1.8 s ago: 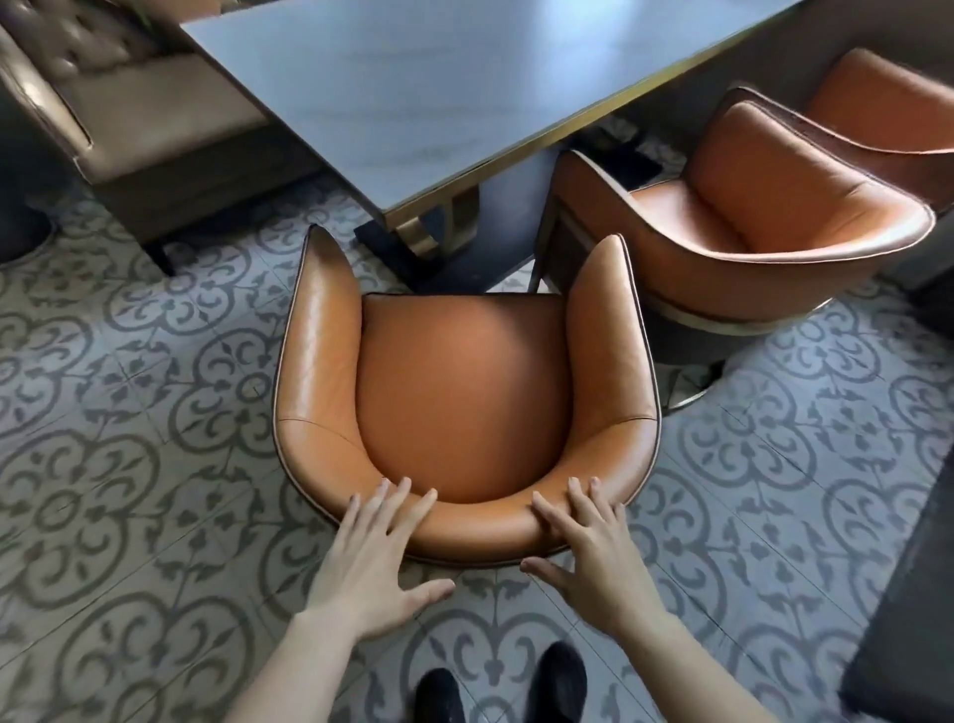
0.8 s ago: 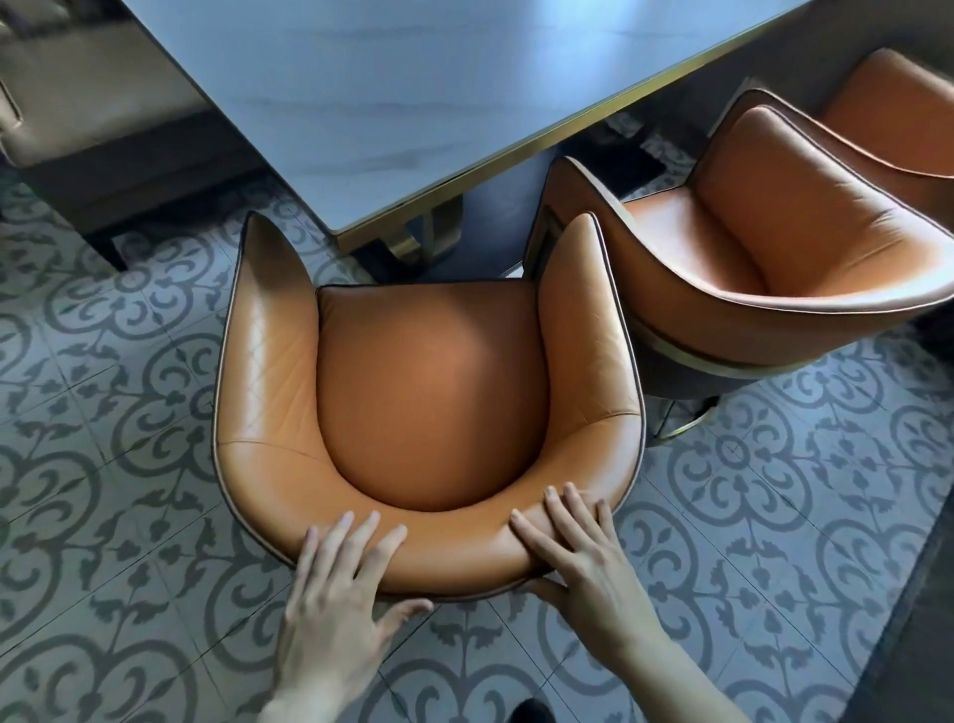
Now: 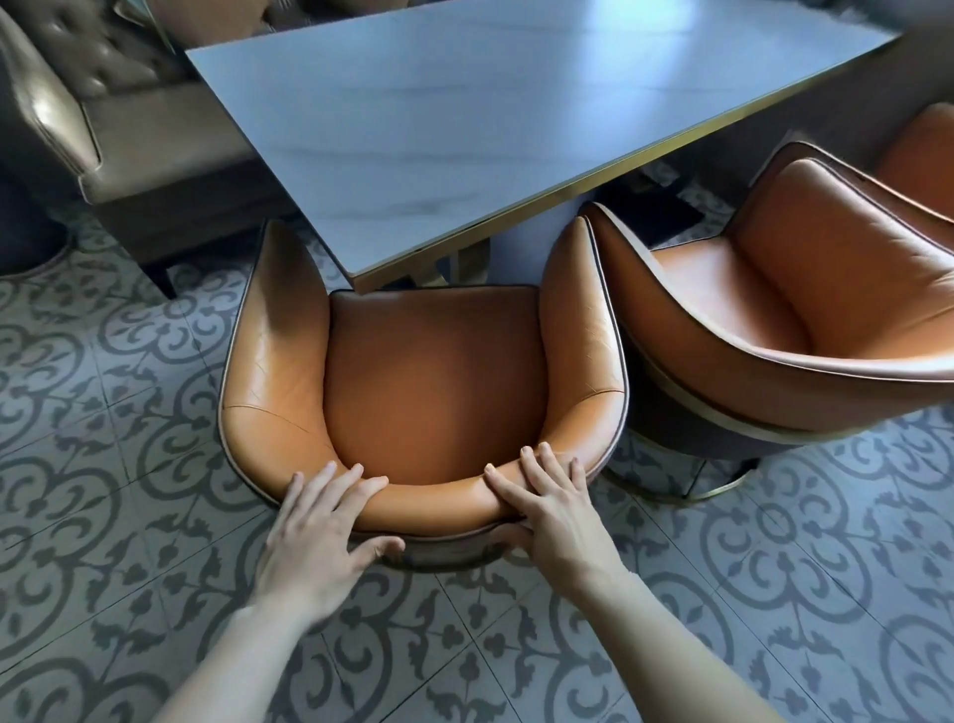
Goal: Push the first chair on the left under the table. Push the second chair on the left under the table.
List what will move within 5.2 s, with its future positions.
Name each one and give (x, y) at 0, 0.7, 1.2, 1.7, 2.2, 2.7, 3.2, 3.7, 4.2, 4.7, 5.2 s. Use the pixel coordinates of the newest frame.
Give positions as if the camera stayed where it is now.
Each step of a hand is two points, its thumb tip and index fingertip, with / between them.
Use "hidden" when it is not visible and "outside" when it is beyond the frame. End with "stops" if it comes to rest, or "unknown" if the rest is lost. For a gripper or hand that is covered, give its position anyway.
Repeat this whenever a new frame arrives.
orange leather tub chair: (768, 313) (768, 313) (768, 313) (768, 313) (768, 313) (768, 313) (765, 319) (741, 315) (713, 295) (682, 284) (659, 298)
left hand: (399, 534)/(383, 476) (427, 493)/(401, 436) (892, 411)/(812, 317) outside outside outside outside outside/(921, 352) (942, 331)/(908, 299) (912, 285)/(878, 261) outside/(917, 239)
right hand: (490, 516)/(488, 463) (525, 505)/(535, 449) outside outside outside outside outside outside outside/(950, 276) (933, 273)/(908, 249) outside

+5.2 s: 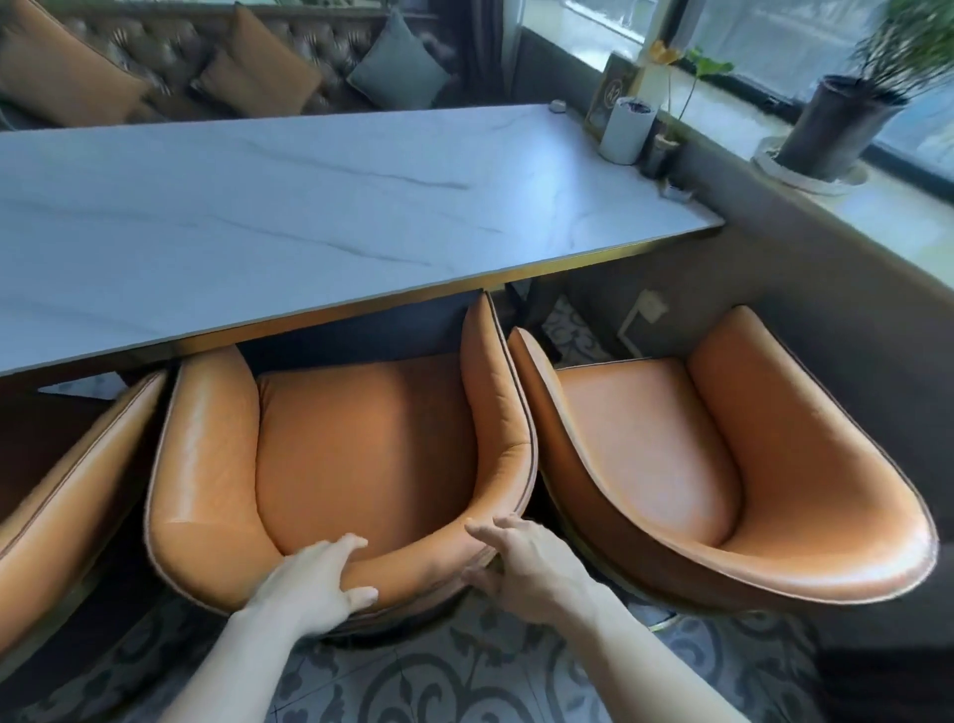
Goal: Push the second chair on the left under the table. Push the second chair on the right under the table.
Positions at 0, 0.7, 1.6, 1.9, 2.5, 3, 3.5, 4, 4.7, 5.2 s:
orange leather tub chair: (701, 470) (701, 470) (705, 465) (702, 468) (691, 411) (670, 375) (651, 351) stops
left hand: (376, 592)/(364, 541) (734, 495)/(684, 442) (879, 598)/(828, 538) (882, 594)/(812, 556) (863, 491)/(803, 456) (812, 427)/(764, 398) (778, 382)/(735, 359) (773, 387)/(734, 363) (814, 438)/(750, 411) (642, 502)/(566, 446)
right hand: (466, 565)/(469, 515) (833, 515)/(819, 482) (918, 585)/(882, 533) (914, 576)/(875, 532) (890, 468)/(847, 437) (835, 410)/(803, 384) (794, 368)/(769, 347) (801, 364)/(767, 350) (818, 408)/(780, 375) (689, 469)/(652, 399)

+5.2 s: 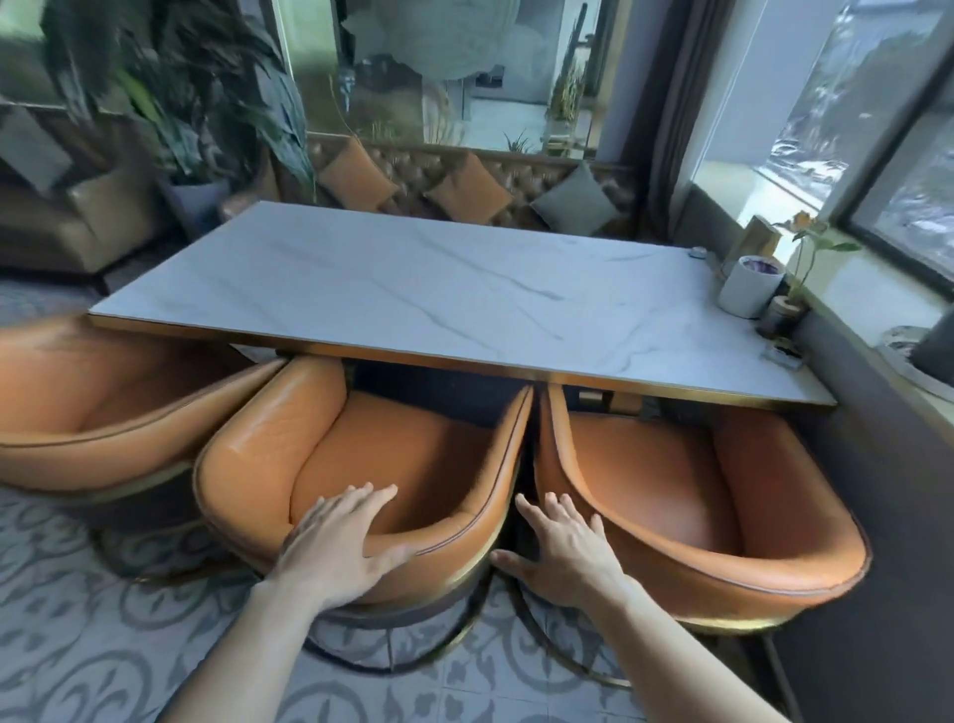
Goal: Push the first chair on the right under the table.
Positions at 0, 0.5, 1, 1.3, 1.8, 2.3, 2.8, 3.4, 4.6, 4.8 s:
orange leather tub chair: (373, 477) (373, 477) (373, 477) (374, 486) (366, 481) (374, 491) (378, 481) (377, 451) (239, 400) (239, 400)
left hand: (412, 540)/(395, 476) (273, 486)/(270, 434) (225, 499)/(251, 447) (218, 528)/(260, 475) (233, 531)/(264, 493) (278, 562)/(295, 526) (301, 548)/(321, 511) (312, 499)/(330, 473) (92, 480)/(122, 444) outside
right hand: (491, 553)/(519, 492) (339, 489)/(387, 461) (268, 513)/(336, 492) (245, 539)/(317, 512) (266, 545)/(317, 519) (322, 576)/(360, 534) (341, 554)/(380, 518) (349, 501)/(385, 478) (152, 510)/(233, 471) (39, 481)/(129, 447)

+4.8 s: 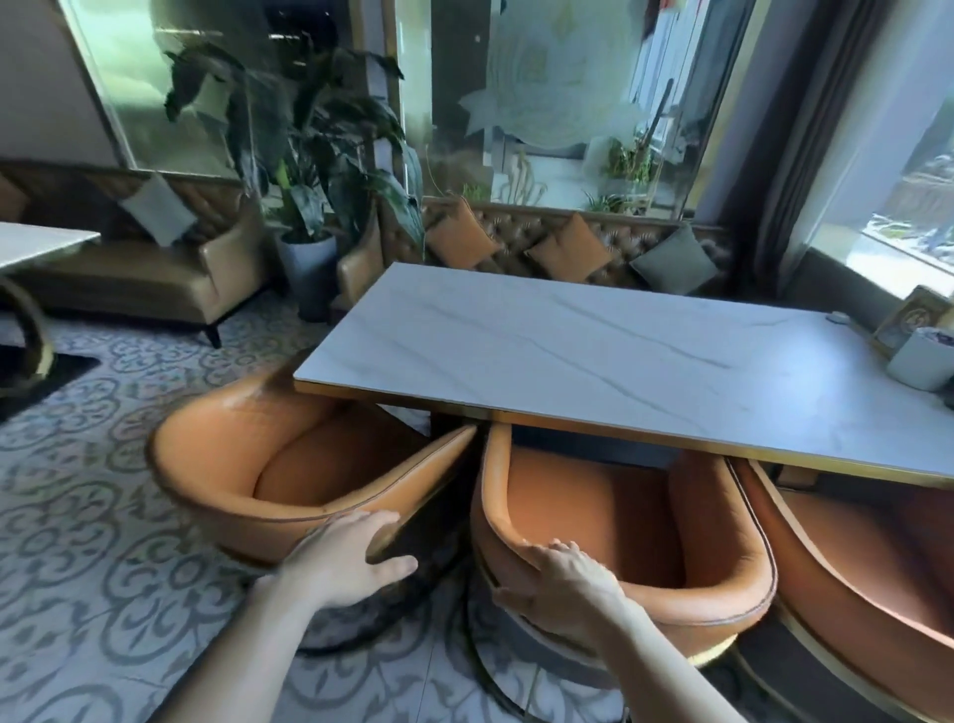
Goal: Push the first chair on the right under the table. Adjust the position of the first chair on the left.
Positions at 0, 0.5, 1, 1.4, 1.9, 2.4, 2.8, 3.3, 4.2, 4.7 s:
orange leather tub chair: (306, 470) (306, 470) (306, 470) (306, 470) (306, 470) (318, 477) (311, 492) (321, 512) (338, 511) (338, 509)
left hand: (418, 557)/(400, 508) (166, 504)/(169, 462) (93, 453)/(92, 419) (133, 422)/(159, 389) (143, 446)/(200, 421) (159, 453)/(194, 444) (150, 482)/(185, 472) (177, 534)/(201, 524) (227, 541)/(235, 536) (225, 533)/(242, 523)
right hand: (493, 595)/(519, 550) (243, 515)/(294, 475) (162, 460)/(206, 443) (170, 435)/(223, 424) (154, 472)/(207, 460) (172, 488)/(210, 471) (175, 521)/(214, 498) (214, 561)/(246, 530) (268, 562)/(291, 527) (267, 562)/(294, 528)

